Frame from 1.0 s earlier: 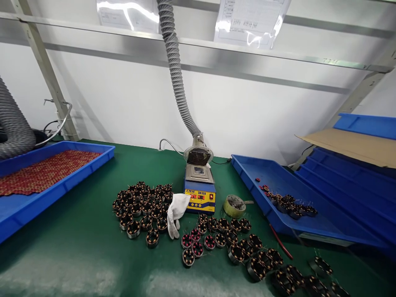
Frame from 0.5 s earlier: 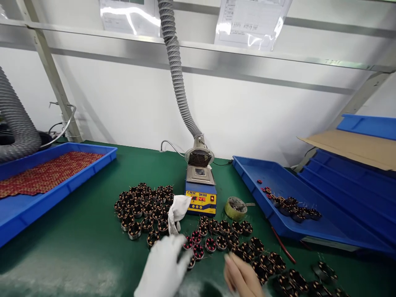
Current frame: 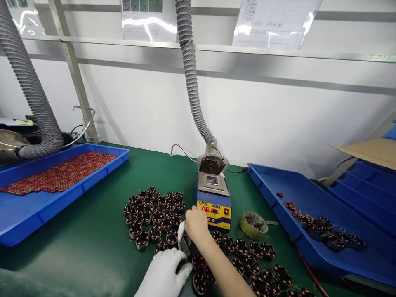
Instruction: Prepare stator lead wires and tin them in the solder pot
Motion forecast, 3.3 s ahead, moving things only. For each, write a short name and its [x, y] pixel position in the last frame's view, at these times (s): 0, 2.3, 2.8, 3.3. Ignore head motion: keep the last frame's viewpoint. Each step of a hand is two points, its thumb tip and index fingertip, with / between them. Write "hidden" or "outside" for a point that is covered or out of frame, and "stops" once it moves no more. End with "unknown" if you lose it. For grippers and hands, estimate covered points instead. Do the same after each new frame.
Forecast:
white work glove: [183, 236] outside [281, 294] [255, 283]
left hand: [184, 263]/[188, 263] [241, 283]/[231, 252] unknown
right hand: [182, 211]/[184, 212] [285, 264]/[259, 253] [302, 279]/[272, 255] [257, 237]/[245, 222]

